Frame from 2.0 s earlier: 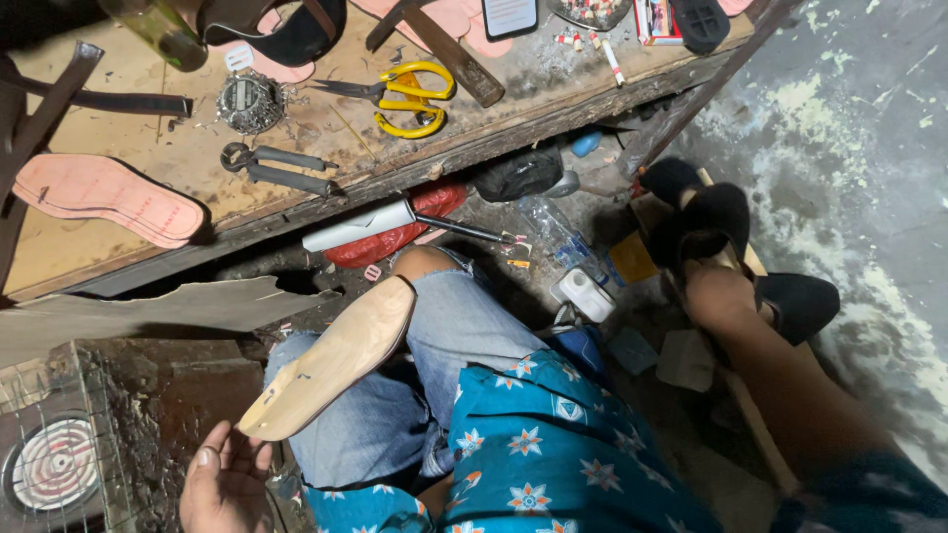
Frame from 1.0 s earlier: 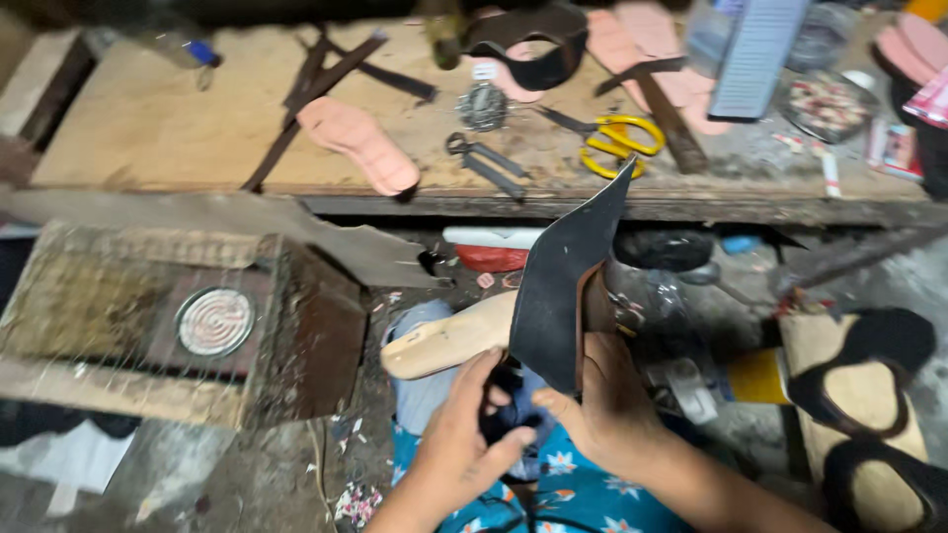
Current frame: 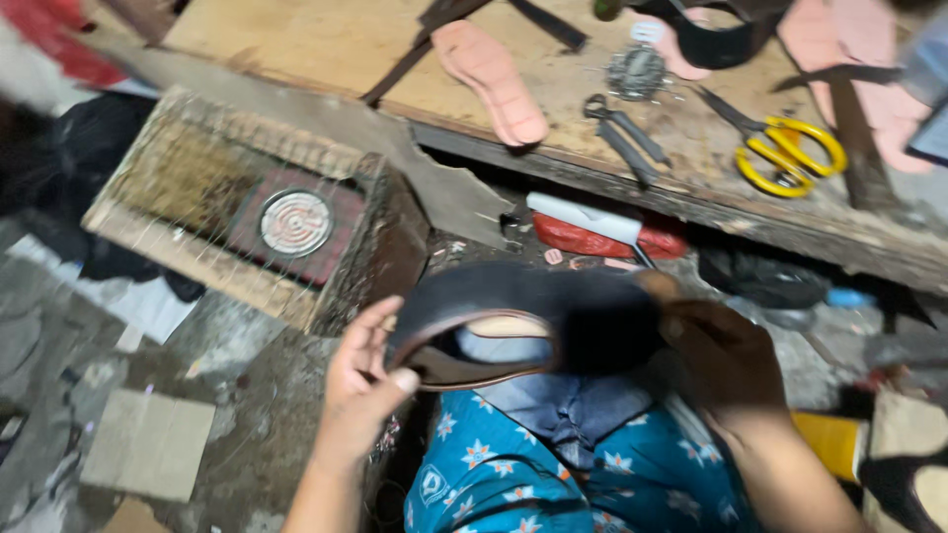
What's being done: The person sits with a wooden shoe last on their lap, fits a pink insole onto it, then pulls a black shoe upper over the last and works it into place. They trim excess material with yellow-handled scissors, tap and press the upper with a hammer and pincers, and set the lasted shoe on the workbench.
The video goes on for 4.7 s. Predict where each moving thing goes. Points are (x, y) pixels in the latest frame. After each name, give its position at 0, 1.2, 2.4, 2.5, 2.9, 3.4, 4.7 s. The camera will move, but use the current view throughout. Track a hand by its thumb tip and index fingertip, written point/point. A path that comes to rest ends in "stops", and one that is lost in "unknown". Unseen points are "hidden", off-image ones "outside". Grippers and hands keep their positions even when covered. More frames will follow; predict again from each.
black shoe upper with brown trim: (518, 323) (278, 212) (267, 214) (254, 207) (241, 198) (280, 195) (519, 311)
left hand: (409, 375)/(391, 305) (251, 241)/(252, 240) (247, 243)/(242, 245) (243, 241)/(241, 240) (212, 222)/(233, 215) (244, 220)/(263, 217) (442, 402)/(442, 333)
right hand: (675, 327)/(668, 323) (636, 296)/(637, 297) (627, 289)/(622, 275) (631, 300)/(613, 279) (640, 282)/(615, 270) (627, 305)/(604, 275) (665, 329)/(624, 315)

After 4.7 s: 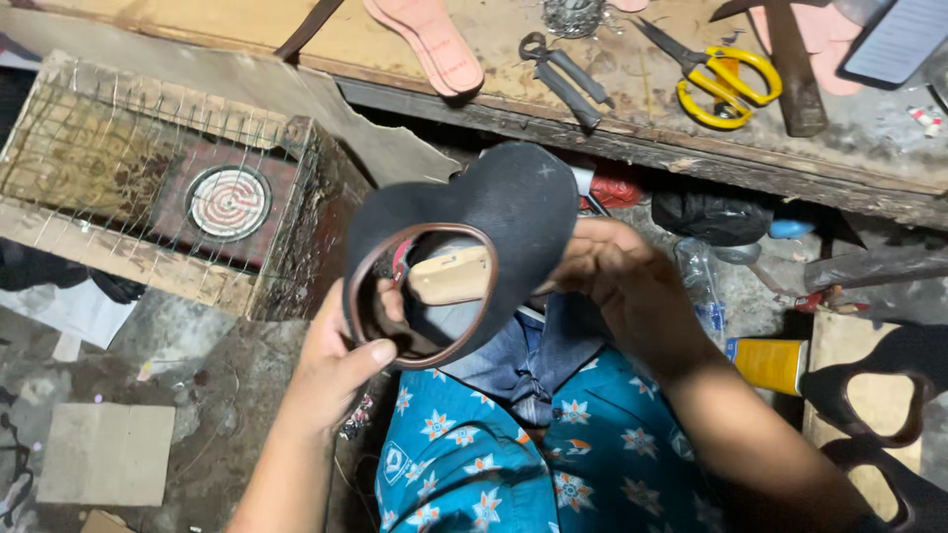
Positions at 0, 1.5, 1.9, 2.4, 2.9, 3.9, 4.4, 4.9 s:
black shoe upper with brown trim: (462, 252) (507, 263) (509, 264) (541, 273) (574, 281) (571, 277) (603, 270) (544, 312)
wooden shoe last: (456, 275) (456, 275) (456, 275) (533, 267) (575, 283) (556, 267) (590, 300) (559, 495)
left hand: (392, 349)/(388, 283) (404, 257)/(396, 261) (418, 270)/(416, 268) (426, 269)/(447, 268) (472, 270)/(480, 262) (463, 269)/(480, 265) (486, 333)/(498, 297) (550, 276)/(545, 227)
right hand: (603, 254)/(567, 247) (601, 229)/(595, 230) (593, 238)/(602, 241) (647, 254)/(652, 253) (673, 266)/(677, 274) (673, 261)/(678, 263) (700, 200)/(693, 203) (540, 180)/(544, 182)

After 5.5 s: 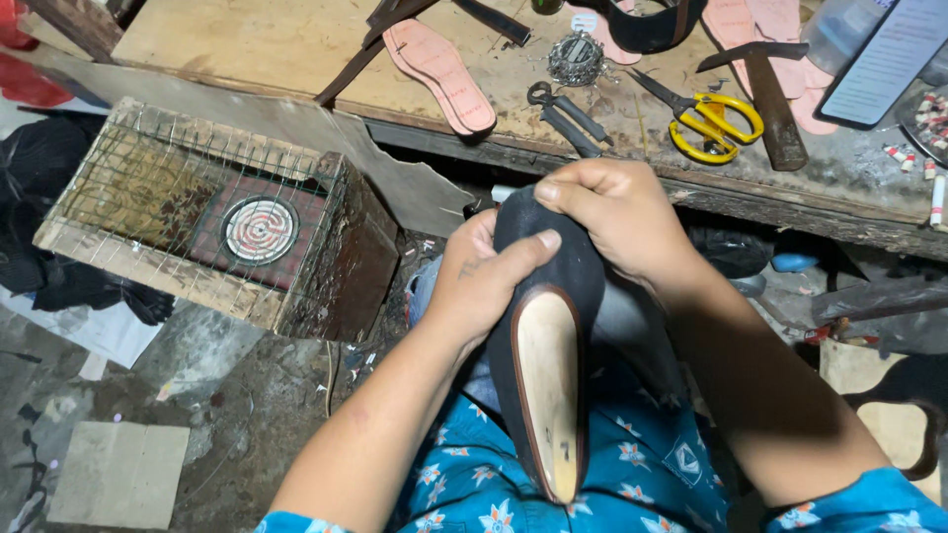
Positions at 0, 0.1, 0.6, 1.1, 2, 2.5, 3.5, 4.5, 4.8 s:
black shoe upper with brown trim: (545, 303) (528, 291) (464, 291) (467, 297) (460, 282) (470, 293) (480, 292) (500, 285) (524, 303)
wooden shoe last: (547, 367) (534, 343) (457, 280) (463, 293) (461, 287) (467, 296) (469, 270) (507, 330) (530, 356)
left hand: (549, 241)/(550, 229) (526, 220)/(529, 217) (433, 218)/(447, 224) (432, 230)/(444, 237) (417, 225)/(430, 229) (439, 227)/(447, 234) (455, 226)/(476, 229) (478, 226)/(484, 217) (517, 245)/(515, 233)
right hand: (551, 190)/(539, 191) (540, 192)/(524, 190) (525, 319)/(521, 345) (528, 312)/(514, 341) (513, 327)/(516, 304) (522, 313)/(508, 326) (518, 295)/(490, 300) (545, 291)/(523, 279) (560, 260)/(535, 266)

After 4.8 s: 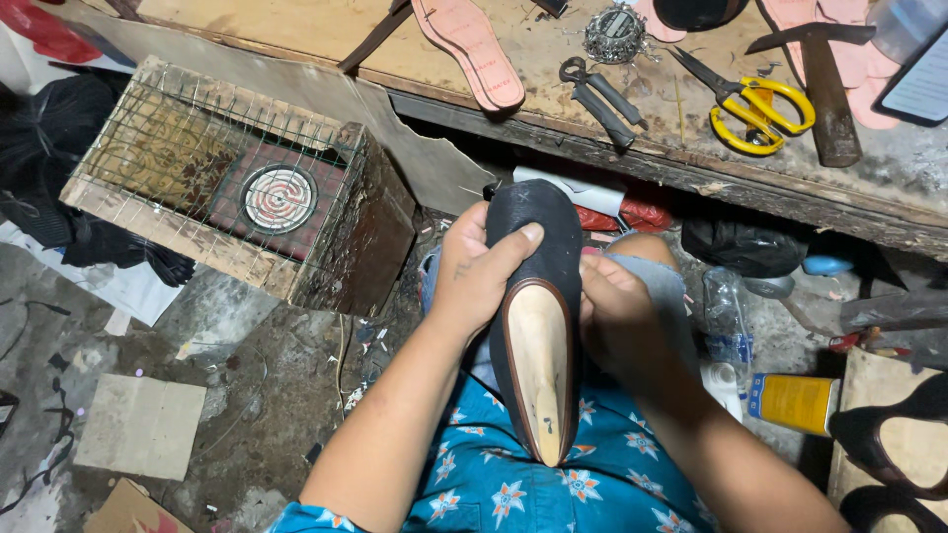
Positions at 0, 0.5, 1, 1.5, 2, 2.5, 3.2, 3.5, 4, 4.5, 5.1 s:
black shoe upper with brown trim: (535, 293) (541, 295) (547, 300) (571, 307) (557, 295) (519, 215) (447, 239) (466, 252) (476, 260) (469, 248) (432, 222)
wooden shoe last: (538, 348) (538, 351) (546, 357) (566, 367) (552, 358) (514, 246) (443, 246) (464, 262) (470, 268) (464, 259) (427, 227)
left hand: (532, 232)/(531, 219) (534, 236)/(529, 222) (546, 243)/(544, 218) (589, 255)/(583, 228) (568, 240)/(565, 221) (511, 207)/(475, 185) (451, 258)/(436, 200) (479, 290)/(476, 219) (493, 275)/(483, 243) (487, 263)/(496, 229) (435, 199)/(431, 178)
right hand: (576, 250)/(549, 255) (589, 285)/(576, 259) (597, 270)/(590, 282) (598, 225)/(586, 207) (581, 241)/(563, 196) (512, 211)/(532, 188) (489, 247)/(478, 222) (492, 255)/(504, 216) (514, 244)/(489, 220) (493, 216)/(487, 210) (599, 116)/(619, 87)

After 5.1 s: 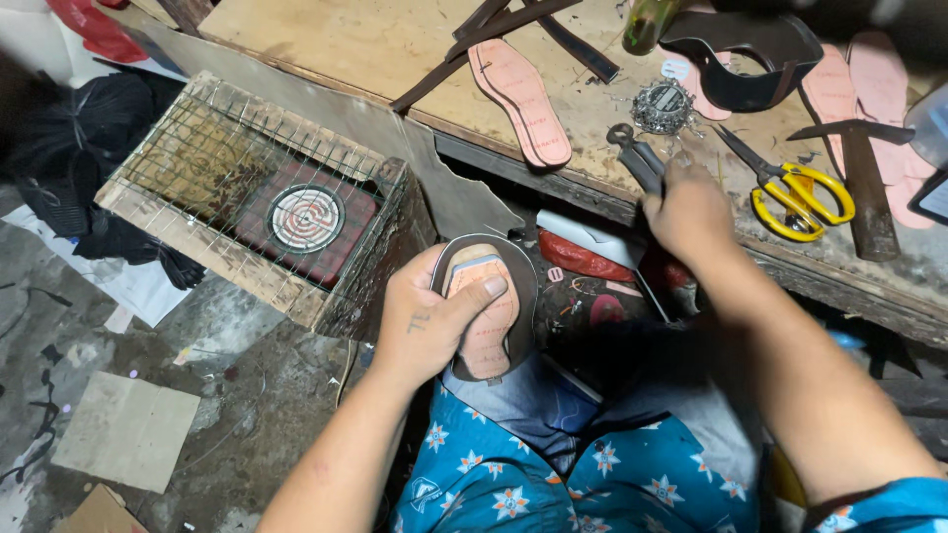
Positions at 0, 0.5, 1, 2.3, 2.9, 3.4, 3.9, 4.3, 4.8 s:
black shoe upper with brown trim: (489, 303) (503, 301) (512, 301) (528, 366) (529, 288) (516, 269) (547, 284) (569, 342) (581, 370)
wooden shoe last: (483, 308) (497, 307) (506, 299) (515, 345) (520, 299) (507, 294) (548, 309) (567, 364) (575, 390)
gray-handled pincers: (640, 160) (677, 131) (714, 272) (619, 411) (564, 294) (535, 277) (568, 270) (584, 325) (603, 365)
left hand: (495, 283)/(491, 258) (518, 285)/(503, 274) (530, 298)/(517, 276) (587, 397)/(598, 358) (524, 288)/(521, 248) (510, 249)/(511, 212) (534, 243)/(543, 213) (555, 290)/(572, 280) (570, 330)/(587, 310)
right hand: (646, 196)/(669, 170) (709, 163)/(704, 176) (674, 301)/(666, 306) (616, 457)/(624, 409) (584, 340)/(592, 306) (529, 302)/(548, 278) (576, 305)/(595, 280) (582, 353)/(602, 346) (602, 405)/(622, 393)

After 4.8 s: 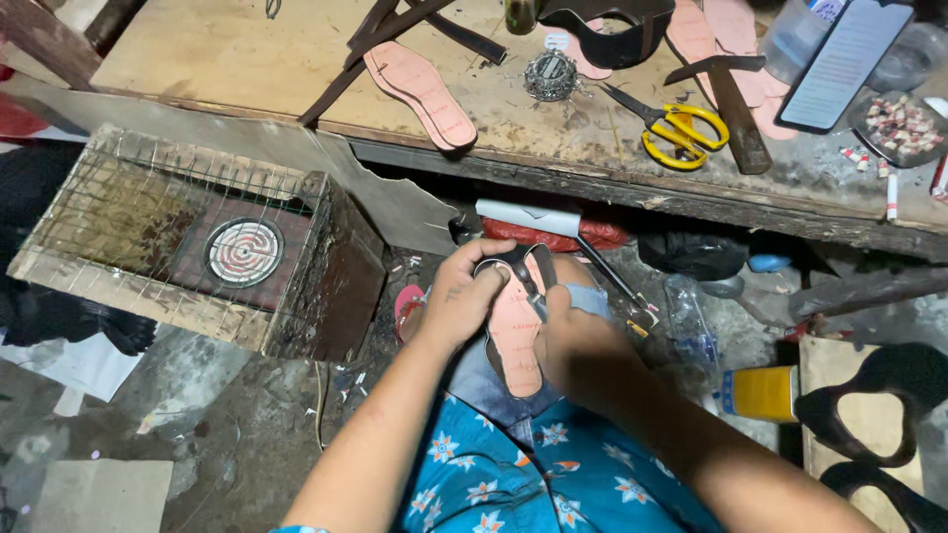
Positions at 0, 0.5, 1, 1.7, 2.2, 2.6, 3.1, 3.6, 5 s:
black shoe upper with brown trim: (517, 306) (502, 318) (508, 303) (543, 288) (548, 296) (545, 297) (543, 294) (542, 295) (558, 321)
wooden shoe last: (515, 326) (500, 336) (502, 317) (534, 298) (539, 305) (537, 307) (535, 305) (534, 306) (525, 312)
gray-handled pincers: (535, 296) (513, 317) (599, 405) (612, 386) (612, 386) (612, 386) (612, 386) (612, 386) (636, 352)
wooden-handled hammer: (733, 110) (733, 110) (733, 110) (747, 93) (622, 264) (594, 271) (594, 262) (744, 124) (764, 152)
left hand: (499, 272)/(511, 251) (482, 281)/(490, 272) (484, 263)/(482, 246) (545, 256)/(551, 234) (550, 260)/(561, 237) (542, 288)/(552, 252) (542, 287)/(552, 252) (544, 299)/(542, 262) (592, 337)/(602, 291)
right hand: (541, 332)/(555, 317) (527, 358)/(537, 333) (603, 433)/(601, 383) (735, 104)/(759, 108) (617, 295)/(629, 275) (622, 300)/(618, 270) (608, 283)/(605, 258) (741, 150)/(759, 126) (626, 379)/(626, 339)

